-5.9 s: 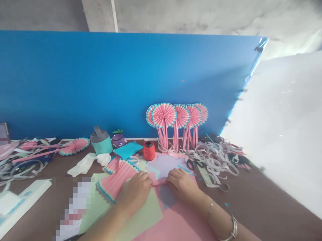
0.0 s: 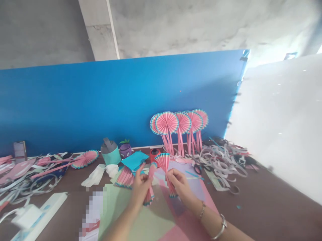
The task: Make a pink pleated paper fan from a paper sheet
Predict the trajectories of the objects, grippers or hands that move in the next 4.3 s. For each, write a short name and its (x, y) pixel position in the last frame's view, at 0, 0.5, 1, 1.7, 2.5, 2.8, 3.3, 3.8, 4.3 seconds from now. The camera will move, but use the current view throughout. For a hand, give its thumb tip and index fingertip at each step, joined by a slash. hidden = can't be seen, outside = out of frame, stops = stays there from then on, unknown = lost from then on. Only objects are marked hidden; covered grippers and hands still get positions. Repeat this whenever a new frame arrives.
pink pleated paper with blue edges: (167, 174) (162, 186) (165, 183) (177, 178) stops
pink pleated paper with blue edges: (150, 182) (152, 181) (155, 180) (159, 180) (160, 184) (163, 178) (164, 176) (167, 178) (168, 180)
left hand: (152, 175)/(144, 165) (153, 175)/(148, 175) unknown
right hand: (166, 173)/(170, 181) (159, 189)/(158, 184) (164, 188)/(161, 183) (157, 185)/(151, 180) (169, 195)/(171, 199) (175, 185)/(174, 189) (178, 174)/(173, 170) (200, 166)/(203, 165) (194, 159)/(188, 155)

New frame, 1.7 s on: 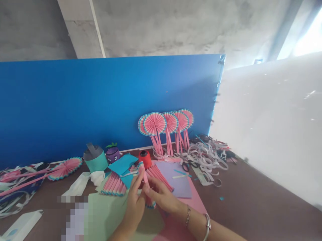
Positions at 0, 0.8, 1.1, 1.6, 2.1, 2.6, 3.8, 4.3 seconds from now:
pink pleated paper with blue edges: (146, 183) (147, 187) (151, 180) (152, 177) (155, 179) (156, 181) (150, 210) (151, 210)
thin white tape roll: hidden hidden hidden hidden hidden (183, 155) (155, 175) (154, 173)
left hand: (146, 182)/(144, 169) (140, 178)/(136, 176) (141, 178)/(137, 176) (142, 179)/(140, 177) (143, 179)/(141, 177) (143, 179)/(141, 177) (147, 184)/(147, 173) (151, 189)/(151, 176)
right hand: (145, 188)/(140, 184) (159, 196)/(161, 200) (165, 185)/(163, 190) (167, 174)/(162, 170) (188, 163)/(190, 163) (181, 158)/(177, 154) (152, 183)/(152, 182) (153, 181)/(156, 182)

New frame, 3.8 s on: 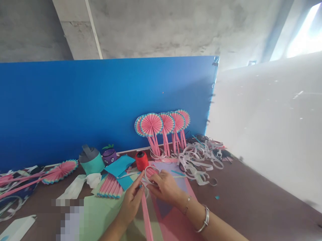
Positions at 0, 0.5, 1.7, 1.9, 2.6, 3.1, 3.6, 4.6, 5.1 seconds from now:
pink pleated paper with blue edges: (146, 211) (147, 211) (133, 211) (133, 212) (133, 213) (132, 214) stops
thin white tape roll: (151, 175) (151, 174) (145, 174) (144, 173) (148, 180) (148, 180) (149, 179) (147, 176) (148, 176)
left hand: (144, 185)/(144, 174) (147, 189)/(148, 177) (137, 177)/(141, 177) (138, 178)/(141, 177) (138, 178)/(140, 173) (139, 178)/(138, 185) (139, 180)/(138, 185) (139, 179)/(142, 179) (141, 180)/(144, 181)
right hand: (149, 184)/(149, 183) (150, 181)/(153, 183) (150, 184)/(146, 188) (154, 180)/(147, 176) (157, 174)/(151, 168) (155, 174)/(150, 170) (154, 174)/(150, 169) (148, 189)/(146, 192) (151, 190)/(145, 193)

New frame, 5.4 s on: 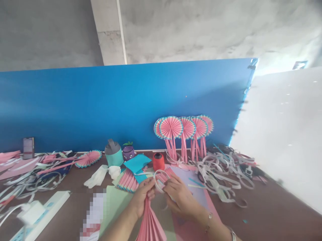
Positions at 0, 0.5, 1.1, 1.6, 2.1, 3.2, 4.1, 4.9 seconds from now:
pink pleated paper with blue edges: (148, 216) (147, 216) (148, 216) (149, 215) (152, 218) (162, 176) (165, 176) (168, 179)
thin white tape roll: (163, 181) (162, 183) (164, 182) (166, 182) (166, 180) (173, 178) (181, 174) (183, 177)
left hand: (156, 180)/(157, 182) (156, 182)/(158, 183) (156, 178)/(158, 184) (162, 185)/(160, 182) (164, 183)/(160, 187) (157, 171)/(160, 165) (156, 172)/(157, 174) (162, 177)/(158, 179)
right hand: (168, 194)/(165, 199) (167, 194)/(168, 202) (171, 193)/(164, 187) (167, 187)/(165, 192) (166, 188)/(163, 189) (167, 184)/(170, 178) (179, 172)/(180, 169) (182, 175)/(179, 176)

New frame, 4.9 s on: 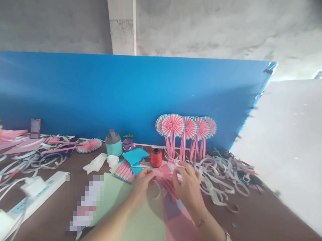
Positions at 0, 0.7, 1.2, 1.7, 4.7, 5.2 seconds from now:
pink pleated paper with blue edges: (163, 174) (167, 197) (169, 192) (159, 169) (158, 177) (158, 177)
thin white tape roll: (179, 175) (176, 180) (176, 187) (190, 206) (184, 206) (184, 206)
crumpled white tissue ball: (112, 160) (112, 160) (112, 160) (112, 160) hidden (122, 149)
left hand: (157, 171)/(154, 173) (155, 173)/(153, 175) (157, 175)/(157, 175) (145, 161)/(143, 164) unknown
right hand: (177, 173)/(174, 173) (179, 164)/(179, 168) (184, 165)/(185, 168) (183, 179)/(184, 182) (169, 180)/(172, 182) (169, 179)/(171, 181)

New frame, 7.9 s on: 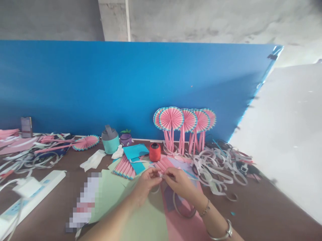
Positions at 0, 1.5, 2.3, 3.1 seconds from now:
pink pleated paper with blue edges: (160, 175) (162, 164) (159, 155) (152, 152)
thin white tape roll: (185, 204) (177, 199) (164, 198) (161, 177)
left hand: (164, 179)/(161, 171) (155, 171)/(157, 169) (146, 165)/(147, 161) (141, 159)/(140, 156)
right hand: (167, 176)/(169, 182) (167, 170)/(169, 175) (163, 173)/(163, 184) (172, 171)/(175, 183)

